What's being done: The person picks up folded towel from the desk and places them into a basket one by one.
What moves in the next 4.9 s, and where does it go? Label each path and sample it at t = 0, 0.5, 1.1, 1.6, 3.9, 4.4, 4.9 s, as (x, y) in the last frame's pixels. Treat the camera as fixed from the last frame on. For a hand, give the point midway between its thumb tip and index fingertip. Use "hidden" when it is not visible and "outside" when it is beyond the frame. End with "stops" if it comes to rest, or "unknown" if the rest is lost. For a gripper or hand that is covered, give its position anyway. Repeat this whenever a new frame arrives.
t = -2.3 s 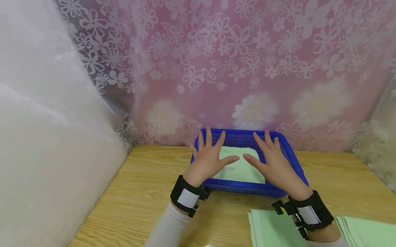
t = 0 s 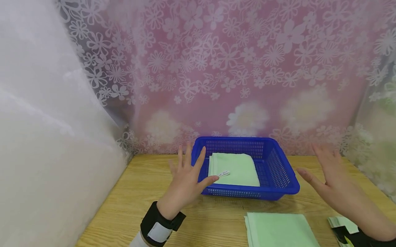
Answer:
left hand: (214, 161) (228, 172) (258, 203) (270, 222) unknown
right hand: (306, 155) (307, 160) (300, 174) (321, 198) unknown

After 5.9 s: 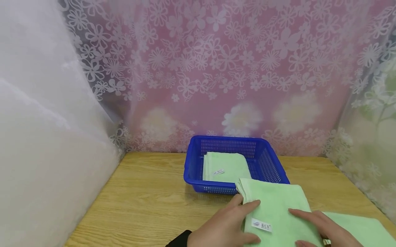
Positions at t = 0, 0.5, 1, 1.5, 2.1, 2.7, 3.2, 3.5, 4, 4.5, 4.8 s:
folded light green towel: (277, 215) (266, 200) (245, 171) (233, 158) (233, 145) (231, 147) (229, 153) (229, 155) (227, 159) (227, 162) (226, 163)
left hand: (263, 219) (249, 196) (231, 166) (220, 153) (217, 142) (217, 144) (218, 150) (217, 153) (215, 157) (213, 160) (212, 162)
right hand: (292, 221) (280, 198) (258, 170) (245, 154) (245, 141) (244, 144) (240, 150) (239, 153) (237, 158) (238, 162) (239, 163)

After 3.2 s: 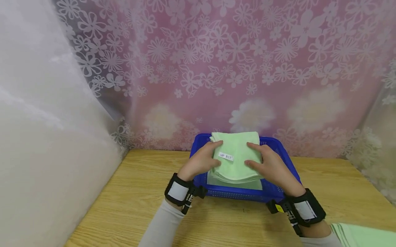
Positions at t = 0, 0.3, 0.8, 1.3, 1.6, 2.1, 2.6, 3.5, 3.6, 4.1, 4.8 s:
folded light green towel: (236, 156) (236, 158) (234, 162) (233, 165) stops
left hand: (224, 151) (223, 155) (220, 159) (219, 162) (217, 164) (216, 169) (222, 168) (232, 176) (232, 176) (230, 161) (226, 148)
right hand: (248, 152) (248, 155) (245, 160) (246, 164) (247, 166) (248, 167) (247, 170) (241, 176) (241, 175) (240, 161) (247, 148)

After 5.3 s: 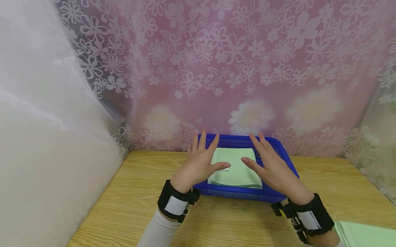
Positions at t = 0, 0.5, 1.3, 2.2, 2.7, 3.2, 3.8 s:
right hand: (248, 146) (249, 146) (258, 153) (273, 172) (269, 174) unknown

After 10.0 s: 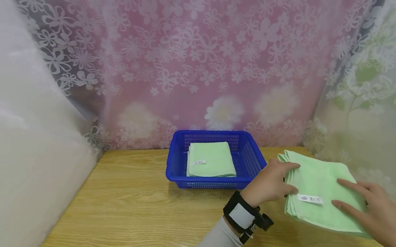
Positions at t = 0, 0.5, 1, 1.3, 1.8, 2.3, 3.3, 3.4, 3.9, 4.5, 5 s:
folded light green towel: (322, 192) (275, 164) (217, 153) (211, 150) (213, 145) (214, 146) (211, 155) stops
left hand: (301, 178) (256, 155) (201, 147) (193, 144) (197, 140) (199, 141) (197, 149) (198, 149) (195, 154) (195, 160) (196, 157)
right hand: (333, 185) (288, 161) (233, 148) (225, 145) (227, 139) (227, 141) (223, 149) (223, 150) (224, 151) (226, 155) (228, 159)

